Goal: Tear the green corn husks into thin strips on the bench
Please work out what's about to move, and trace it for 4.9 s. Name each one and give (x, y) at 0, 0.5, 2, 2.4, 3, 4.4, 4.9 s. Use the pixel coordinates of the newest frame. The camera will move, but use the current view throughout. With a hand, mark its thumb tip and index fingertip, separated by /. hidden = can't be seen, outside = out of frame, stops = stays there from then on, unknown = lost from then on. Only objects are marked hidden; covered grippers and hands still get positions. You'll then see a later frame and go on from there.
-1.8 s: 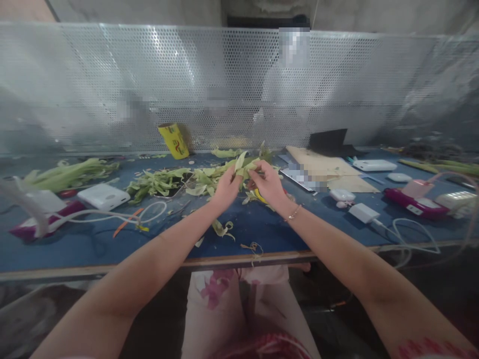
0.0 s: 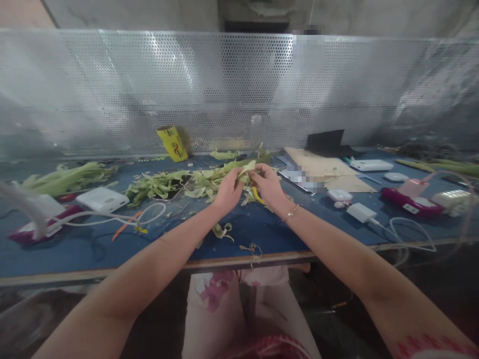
right hand: (249, 172)/(252, 171) (249, 172)/(251, 167) (251, 175)/(245, 170) (251, 178)/(235, 172) (247, 175)/(247, 175) stops

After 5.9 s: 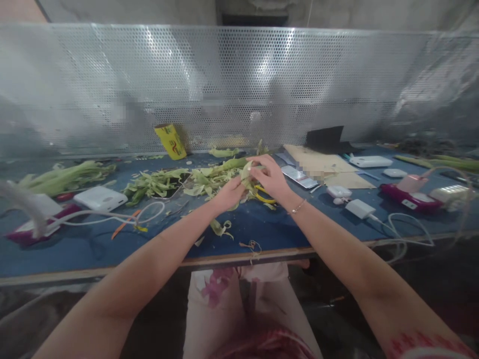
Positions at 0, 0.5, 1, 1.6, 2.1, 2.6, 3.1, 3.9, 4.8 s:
pale green corn husk: (245, 177) (247, 183) (243, 177) (243, 182) (244, 188) stops
left hand: (254, 179)/(249, 188) (254, 180)/(250, 189) (250, 178)/(248, 178) (254, 180)/(251, 185) (254, 181)/(251, 183) (251, 178)/(244, 178) (250, 178)/(247, 174) (248, 177)/(246, 175) (249, 175)/(244, 179)
right hand: (249, 168)/(246, 166) (248, 167)/(248, 174) (246, 174)/(244, 170) (241, 179)/(240, 179) (243, 181)/(254, 176) (242, 178)/(256, 176) stops

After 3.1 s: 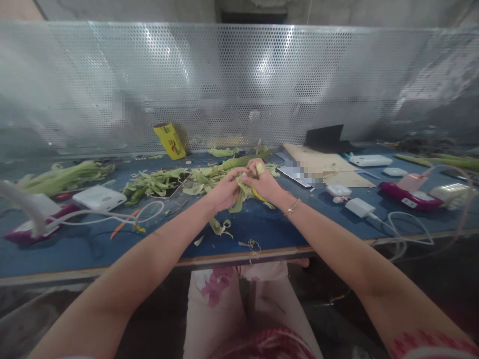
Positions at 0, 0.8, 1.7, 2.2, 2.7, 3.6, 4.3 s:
right hand: (241, 179)/(256, 174) (242, 179)/(258, 176) (241, 177)/(258, 174) (246, 173)/(250, 173) (247, 182)/(248, 183) (249, 176)/(253, 178) (251, 174)/(253, 176)

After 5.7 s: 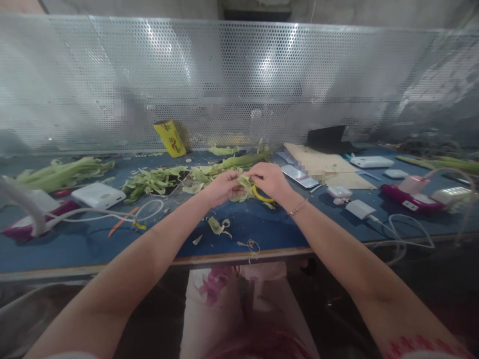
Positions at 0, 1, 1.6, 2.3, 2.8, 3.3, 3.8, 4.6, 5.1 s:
pale green corn husk: (244, 183) (242, 181) (243, 181) (243, 178) stops
left hand: (248, 182)/(246, 181) (244, 184)/(245, 180) (243, 182)/(245, 179) (238, 177)/(243, 174) (240, 172)/(245, 174) (240, 173)/(244, 174) (240, 170)/(245, 170) (242, 174)/(245, 173) (244, 174)/(246, 178)
right hand: (252, 175)/(243, 178) (249, 177)/(239, 178) (250, 176)/(238, 178) (243, 180)/(239, 174) (245, 177)/(241, 171) (245, 177)/(247, 173) (244, 175)/(244, 171) (245, 175)/(244, 170) (249, 177)/(248, 178)

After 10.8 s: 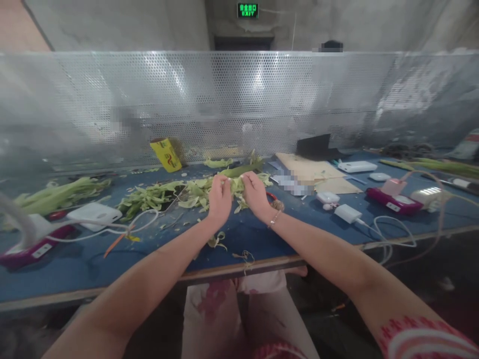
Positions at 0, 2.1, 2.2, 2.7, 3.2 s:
left hand: (228, 180)/(228, 182) (231, 182)/(231, 184) (229, 182)/(229, 184) (231, 181)/(228, 184) (221, 177)/(220, 189)
right hand: (243, 176)/(243, 184) (249, 173)/(245, 176) (247, 173)/(245, 178) (234, 188)/(242, 196) (234, 192)/(232, 194)

